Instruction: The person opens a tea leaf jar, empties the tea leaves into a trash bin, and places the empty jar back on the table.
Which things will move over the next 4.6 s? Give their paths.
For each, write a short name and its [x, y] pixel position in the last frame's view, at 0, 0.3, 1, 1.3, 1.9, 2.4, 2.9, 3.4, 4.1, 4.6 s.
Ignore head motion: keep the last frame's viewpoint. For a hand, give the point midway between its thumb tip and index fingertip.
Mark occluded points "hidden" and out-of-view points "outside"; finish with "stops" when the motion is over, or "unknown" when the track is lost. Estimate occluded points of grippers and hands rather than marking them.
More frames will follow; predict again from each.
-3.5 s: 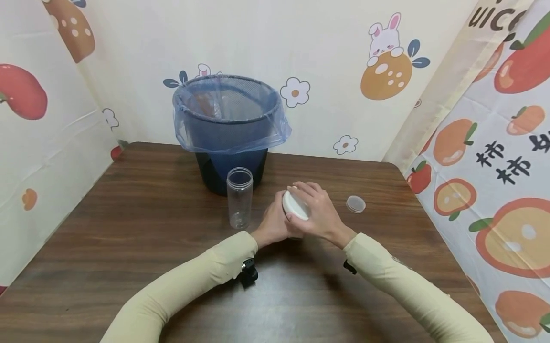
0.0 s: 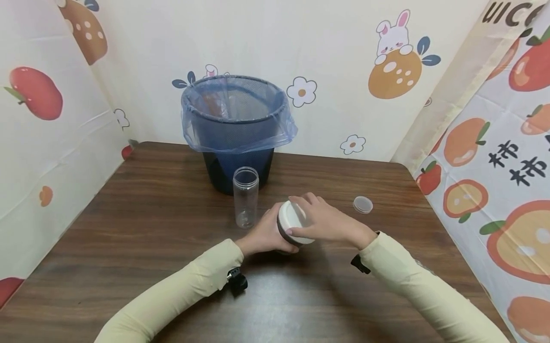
white screw lid: [297, 221] [300, 223] [302, 223] [300, 224] [299, 222] [298, 223] [300, 228] [302, 229] [323, 196] [328, 186]
right hand: [289, 216] [294, 227] [293, 219] [296, 227] [290, 221] [288, 213] [298, 233] [303, 235] [322, 199] [323, 184]

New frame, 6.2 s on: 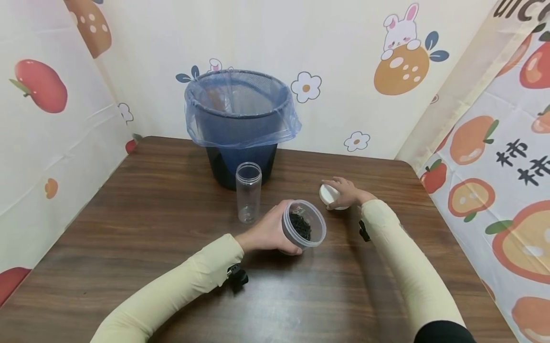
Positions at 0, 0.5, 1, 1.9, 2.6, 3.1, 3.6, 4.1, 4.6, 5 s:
wide clear plastic tea jar: [302, 226] [307, 203] [300, 161] [253, 71] [232, 74] [230, 73] [223, 70] [225, 74] stops
left hand: [301, 228] [305, 205] [299, 158] [258, 62] [231, 66] [229, 69] [221, 71] [223, 74] stops
right hand: [327, 194] [322, 164] [317, 112] [297, 73] [285, 86] stops

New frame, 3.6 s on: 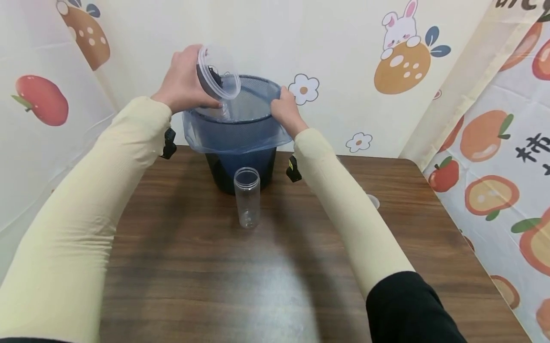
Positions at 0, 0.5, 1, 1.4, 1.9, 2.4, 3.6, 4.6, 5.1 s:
wide clear plastic tea jar: [215, 74] [218, 79] [219, 81] [219, 83] stops
left hand: [213, 75] [216, 79] [216, 81] stops

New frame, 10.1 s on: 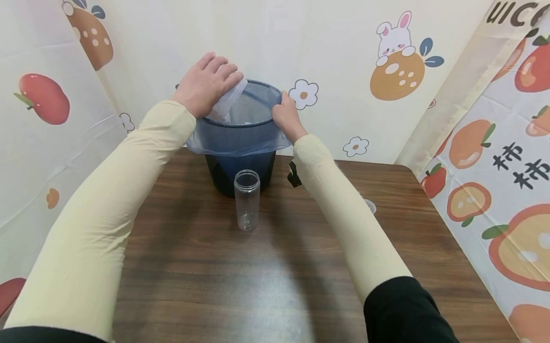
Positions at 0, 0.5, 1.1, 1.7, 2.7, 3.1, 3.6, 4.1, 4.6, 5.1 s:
wide clear plastic tea jar: [225, 92] [225, 93] [224, 89] [226, 91] [225, 82] [226, 77] [242, 92] [261, 115] [286, 143] [305, 171]
left hand: [224, 85] [224, 82] [226, 89] [226, 88] [221, 79] [225, 74] [241, 85] [262, 111] [288, 140] [306, 167]
right hand: [278, 99] [278, 99] [277, 99] [278, 99] [276, 93] [265, 86] [259, 92] [275, 114] [301, 142] [316, 170]

